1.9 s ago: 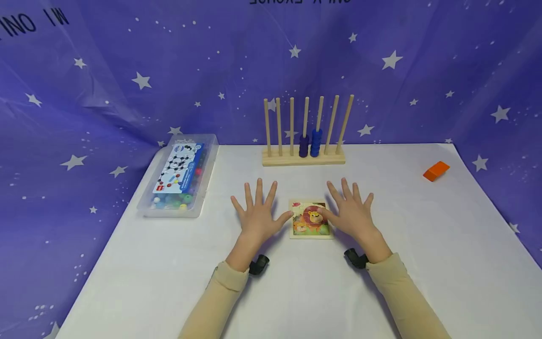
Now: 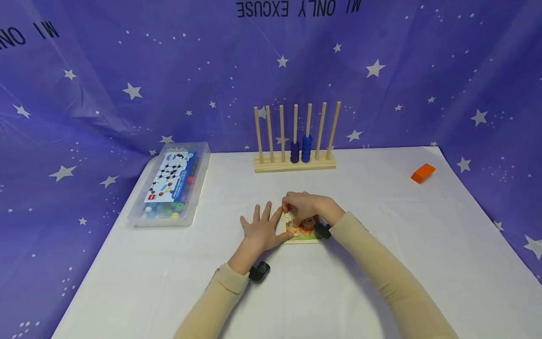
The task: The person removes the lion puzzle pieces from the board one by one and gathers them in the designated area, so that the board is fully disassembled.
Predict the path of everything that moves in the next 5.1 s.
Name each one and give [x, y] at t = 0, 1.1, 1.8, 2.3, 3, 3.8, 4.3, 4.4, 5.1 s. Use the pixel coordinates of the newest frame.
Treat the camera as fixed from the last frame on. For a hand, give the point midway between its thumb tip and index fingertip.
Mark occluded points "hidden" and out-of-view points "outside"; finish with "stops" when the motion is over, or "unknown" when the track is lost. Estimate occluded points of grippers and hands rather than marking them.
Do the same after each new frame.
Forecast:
cream corner puzzle piece with red logo: [289, 210] [342, 204] hidden hidden hidden hidden hidden [343, 203] [343, 203]
cream edge puzzle piece with lion's mane: [303, 211] [303, 211] [303, 211] [303, 211] [303, 209] [304, 207] [342, 200] [355, 202] hidden
right hand: [288, 220] [339, 200] [304, 207] [303, 214] [302, 215] [302, 214] [340, 206] [351, 206] [338, 203]

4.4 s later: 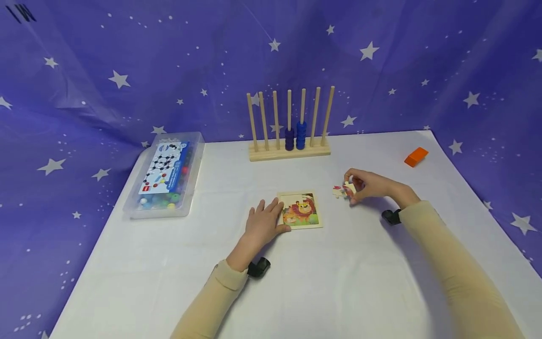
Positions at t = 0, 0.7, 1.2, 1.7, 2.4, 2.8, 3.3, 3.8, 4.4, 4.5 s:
cream edge puzzle piece with lion's mane: [350, 188] hidden hidden hidden hidden hidden [362, 191] stops
corner puzzle piece with dark tree: [309, 198] [309, 198] [309, 198] [309, 197] [308, 194] [319, 190] [383, 187] [391, 192] stops
right hand: [346, 193] [333, 190] [311, 201] [311, 200] [304, 202] [314, 196] [379, 190] [386, 195] [297, 201] [288, 205]

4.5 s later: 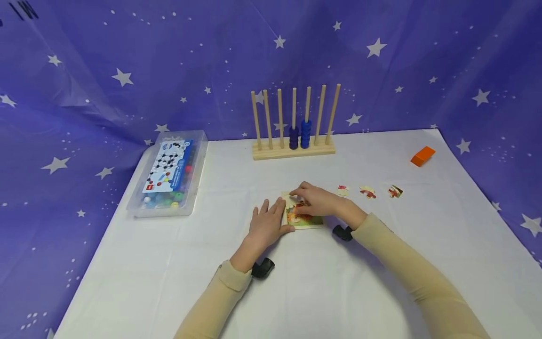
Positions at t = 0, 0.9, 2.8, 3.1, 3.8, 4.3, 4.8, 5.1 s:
edge puzzle piece with orange and green: [291, 211] [294, 209] [333, 201] [352, 214] [351, 216] hidden hidden hidden
right hand: [292, 204] [292, 216] [338, 206] [361, 216] [343, 211] [305, 211] stops

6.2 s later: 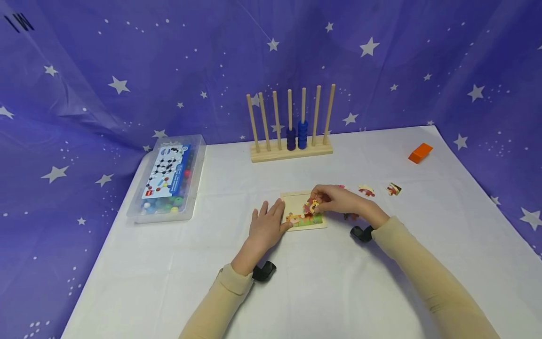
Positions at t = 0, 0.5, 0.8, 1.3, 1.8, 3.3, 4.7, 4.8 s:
puzzle piece with lion's face: [313, 204] [368, 212] [381, 217] stops
edge puzzle piece with brown trunk: [314, 208] [314, 208] [314, 208] [314, 208] [314, 208] [331, 202] [403, 215] [408, 216]
right hand: [313, 206] [369, 213] [384, 218] [371, 205] [314, 207] [333, 209] [362, 208] [340, 210]

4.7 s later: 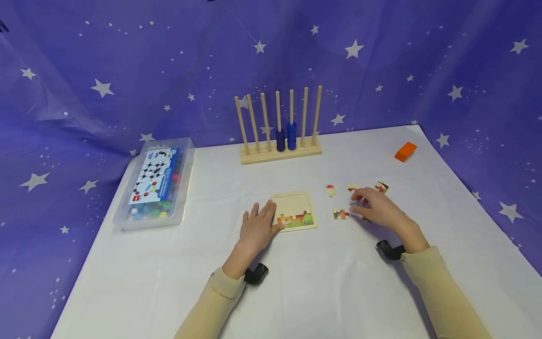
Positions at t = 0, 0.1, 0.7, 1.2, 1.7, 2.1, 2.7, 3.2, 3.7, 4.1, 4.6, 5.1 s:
corner puzzle piece with orange cub: [284, 221] [284, 221] [284, 221] [284, 221] [286, 220] [286, 219] [322, 225] [349, 244] stops
right hand: [351, 207] [330, 209] [281, 223] [282, 223] [285, 223] [287, 221] [324, 231] [355, 249] [319, 226] [295, 218] [296, 225] [296, 223]

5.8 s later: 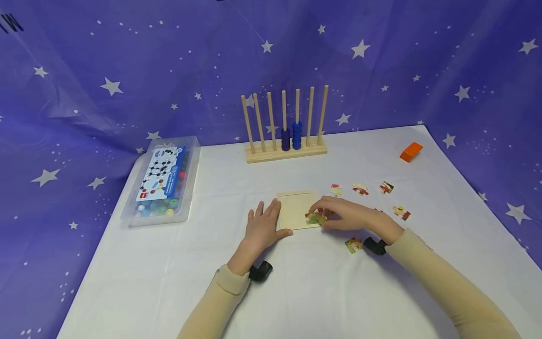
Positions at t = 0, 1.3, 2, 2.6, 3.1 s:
edge puzzle piece with grass and paws: [315, 218] hidden hidden [387, 243] [387, 243]
corner puzzle piece with green grass: [312, 218] [312, 218] [311, 218] [339, 217] hidden
right hand: [315, 220] [346, 227] [312, 222] [341, 215] unknown

